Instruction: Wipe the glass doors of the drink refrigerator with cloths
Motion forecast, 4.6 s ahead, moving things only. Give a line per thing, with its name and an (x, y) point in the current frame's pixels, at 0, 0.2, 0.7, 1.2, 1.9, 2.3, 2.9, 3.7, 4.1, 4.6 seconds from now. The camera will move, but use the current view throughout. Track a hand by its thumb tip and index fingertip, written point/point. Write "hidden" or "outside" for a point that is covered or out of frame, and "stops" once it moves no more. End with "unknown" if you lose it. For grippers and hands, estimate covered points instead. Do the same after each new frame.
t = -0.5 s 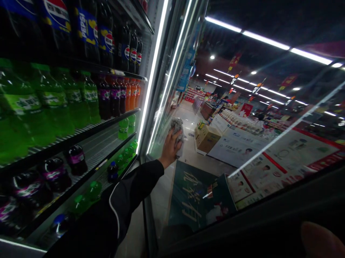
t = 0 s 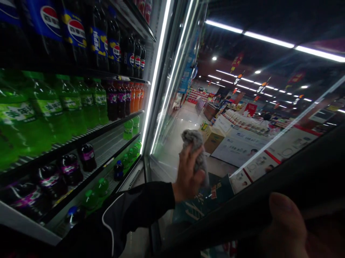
grey cleaning cloth: (195, 154) (212, 182) (181, 131) (278, 133) (192, 108) (232, 109) (183, 163) (106, 238) outside hidden
glass refrigerator door: hidden hidden (234, 125) (236, 126) (237, 119) (235, 123) (230, 125) (172, 96) (133, 95) (114, 96)
left hand: (201, 175)/(199, 150) (219, 224)/(221, 191) (184, 132)/(183, 124) (276, 174)/(304, 147) (194, 103)/(197, 102) (230, 128)/(237, 111) (187, 159)/(185, 151) (91, 239)/(100, 210) unknown

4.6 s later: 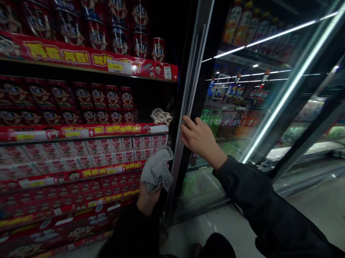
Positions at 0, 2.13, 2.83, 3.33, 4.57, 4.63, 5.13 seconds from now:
grey cleaning cloth: hidden (178, 170) (207, 114) (202, 110) (191, 108) (189, 111) (244, 107)
glass refrigerator door: (237, 115) (224, 107) stops

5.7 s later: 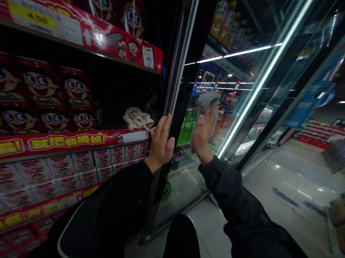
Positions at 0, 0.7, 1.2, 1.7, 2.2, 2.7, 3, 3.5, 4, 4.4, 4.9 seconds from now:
grey cleaning cloth: (206, 111) (223, 121) (220, 122) (186, 136) (229, 128) (210, 122) (181, 135) (225, 127) (216, 125) (185, 139) (223, 133)
right hand: (202, 118)/(208, 102) (215, 127)/(216, 118) (214, 119)/(218, 110) (176, 149)/(171, 140) (224, 128)/(228, 121) (201, 130)/(210, 118) (172, 152)/(171, 136) (222, 130)/(224, 124) (210, 128)/(214, 119) (171, 151)/(169, 139) (217, 135)/(218, 130)

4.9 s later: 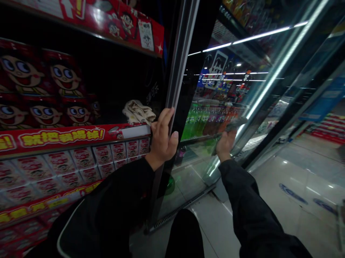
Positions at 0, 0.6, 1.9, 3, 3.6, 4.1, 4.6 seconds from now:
grey cleaning cloth: (232, 128) (211, 123) (218, 134) (230, 139) (175, 168) (216, 147) (219, 147)
right hand: (225, 130)/(226, 124) (200, 134)/(207, 121) (205, 139)/(209, 130) (226, 136)/(227, 132) (162, 179)/(159, 175) (210, 153)/(210, 144) (209, 147)/(213, 140)

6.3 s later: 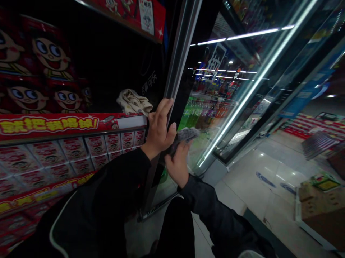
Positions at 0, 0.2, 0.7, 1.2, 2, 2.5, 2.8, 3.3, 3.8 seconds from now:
grey cleaning cloth: (183, 138) (180, 143) (215, 129) (222, 119) (225, 110) (229, 105) (188, 104) (225, 102) hidden
right hand: (168, 155)/(179, 139) (162, 157)/(166, 142) (208, 131)/(209, 124) (217, 116)/(217, 111) (217, 116)/(216, 110) (222, 104)/(221, 97) (174, 119)/(178, 98) (213, 110)/(215, 100) unknown

